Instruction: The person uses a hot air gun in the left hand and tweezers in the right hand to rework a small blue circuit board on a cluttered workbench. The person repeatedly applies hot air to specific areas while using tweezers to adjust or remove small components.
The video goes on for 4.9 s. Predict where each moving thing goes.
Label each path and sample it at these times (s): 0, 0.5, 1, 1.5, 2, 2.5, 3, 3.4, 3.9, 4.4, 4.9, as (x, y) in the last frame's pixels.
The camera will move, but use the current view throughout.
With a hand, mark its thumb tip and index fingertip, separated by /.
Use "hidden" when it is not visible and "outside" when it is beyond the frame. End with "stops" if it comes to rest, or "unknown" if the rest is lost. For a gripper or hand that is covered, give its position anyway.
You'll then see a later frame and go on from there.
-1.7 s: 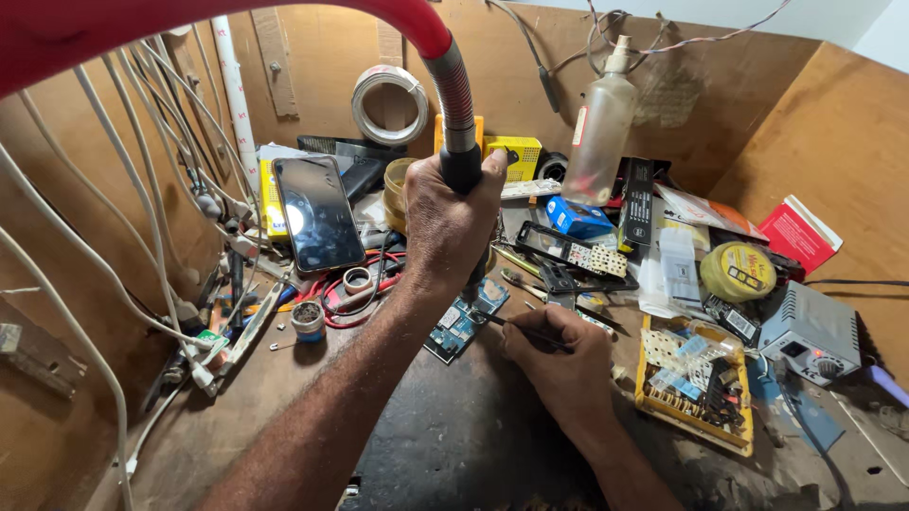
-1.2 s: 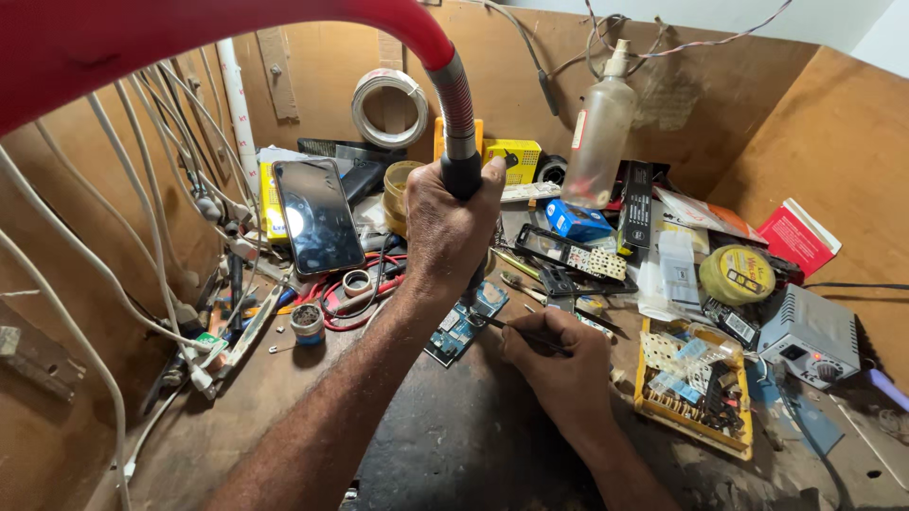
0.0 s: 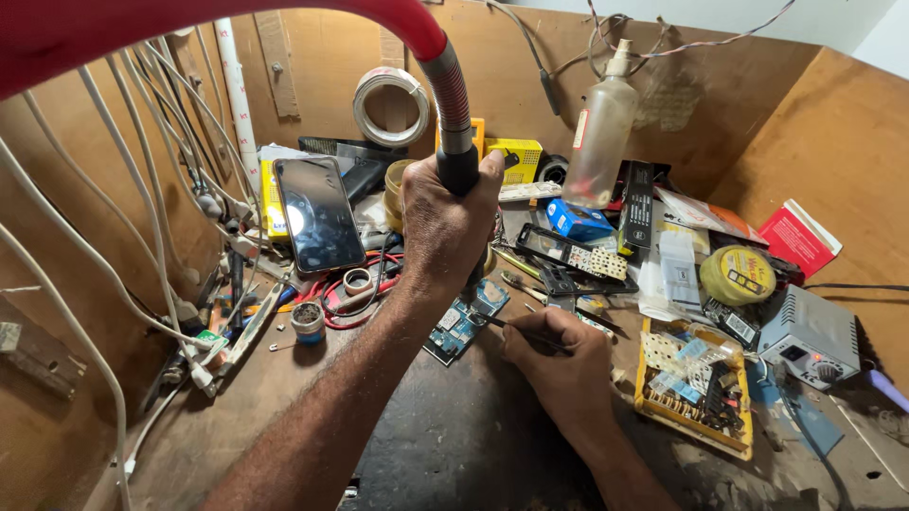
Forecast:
black tweezers: (524, 331) (524, 331) (522, 331) (524, 332) (524, 332) (523, 331) (524, 333) (527, 332) (527, 333) (530, 332) (548, 327)
right hand: (508, 333)/(509, 332) (507, 334)/(509, 331) (507, 333)/(509, 331) (508, 334)/(510, 331) (509, 334)/(510, 332) (508, 333)/(509, 331) (508, 333)/(509, 333) (509, 333)/(511, 329) (509, 333)/(512, 331) (509, 332)/(510, 329) (526, 324)/(528, 310)

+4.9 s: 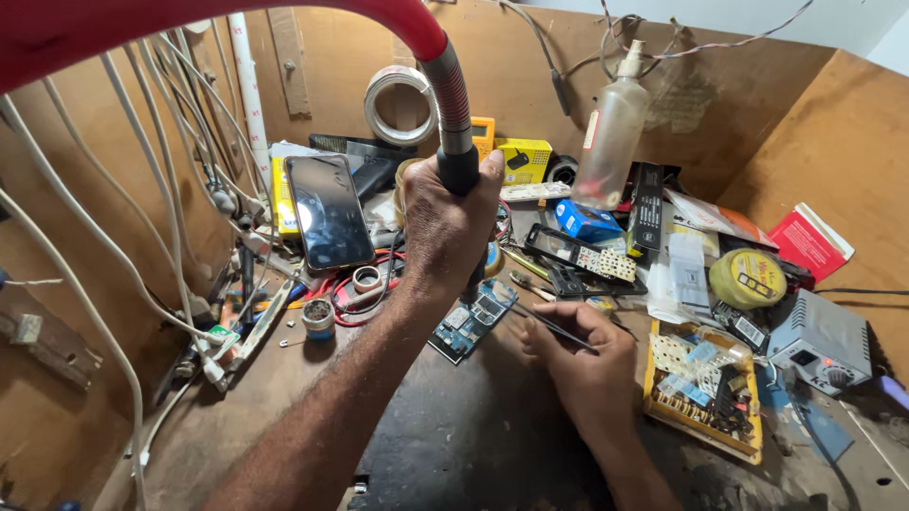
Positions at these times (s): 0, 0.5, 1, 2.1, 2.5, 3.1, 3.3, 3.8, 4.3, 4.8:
black hot air gun with red hose: (459, 175) (464, 173) (477, 171) (475, 161) (473, 159) (473, 157) (472, 157) (470, 156) (475, 159) (477, 162)
black tweezers: (555, 328) (557, 311) (551, 311) (540, 319) stops
left hand: (499, 158)/(488, 197) (505, 154)/(500, 191) (515, 152)/(504, 189) (514, 144)/(504, 187) (511, 145)/(505, 182) (512, 142)/(505, 182) (512, 141)/(503, 180) (512, 140)/(504, 176) (514, 144)/(504, 185) (514, 149)/(505, 187)
right hand: (533, 324)/(535, 310) (545, 312)/(546, 300) (536, 310)/(536, 301) (516, 315)/(518, 310) stops

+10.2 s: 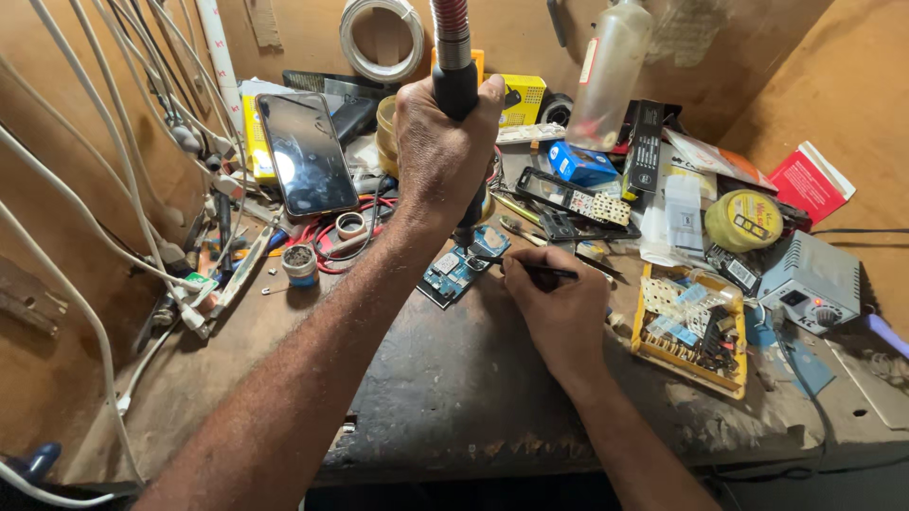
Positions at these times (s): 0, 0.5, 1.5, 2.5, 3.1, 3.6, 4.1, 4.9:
black hot air gun with red hose: (456, 98) (455, 97) (454, 97) (455, 98) (454, 99) (455, 97) (458, 105) (472, 109)
black tweezers: (530, 267) (534, 264) (530, 268) (531, 266) (529, 268) (535, 266) (545, 262) (551, 260)
right hand: (508, 264)/(508, 259) (511, 259)/(509, 257) (508, 262)/(508, 258) (508, 262)/(509, 258) (507, 263)/(508, 259) (512, 261)/(512, 258) (526, 252)/(527, 250) (532, 247)/(532, 245)

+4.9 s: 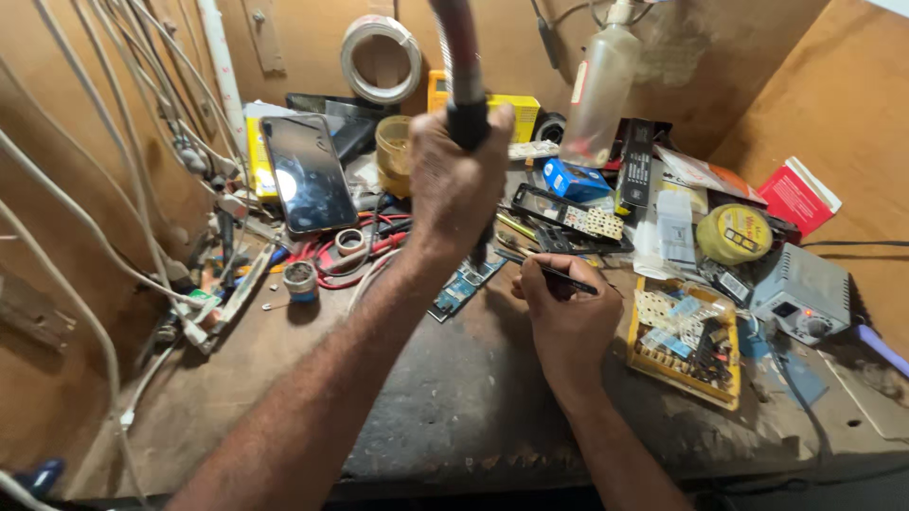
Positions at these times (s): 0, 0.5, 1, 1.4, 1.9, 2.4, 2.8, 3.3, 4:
black hot air gun with red hose: (469, 129) (439, 125) (473, 121) (439, 110) (478, 135) (425, 133) (404, 157) (424, 193) (492, 263)
black tweezers: (548, 274) (552, 271) (553, 271) (548, 268) (550, 268) (551, 273) (562, 290) (557, 296) hidden
left hand: (503, 107)/(494, 152) (481, 101)/(475, 146) (505, 95)/(502, 146) (482, 90)/(472, 129) (512, 106)/(496, 147) (466, 98)/(464, 137) (455, 106)/(446, 165) (469, 141)/(460, 181) (534, 262)/(510, 236)
right hand: (529, 261)/(530, 259) (540, 259)/(542, 258) (537, 260)/(542, 259) (537, 263)/(541, 262) (537, 260)/(542, 259) (538, 265)/(542, 266) (549, 279)/(554, 276) (543, 298)/(557, 283) (543, 268)/(494, 279)

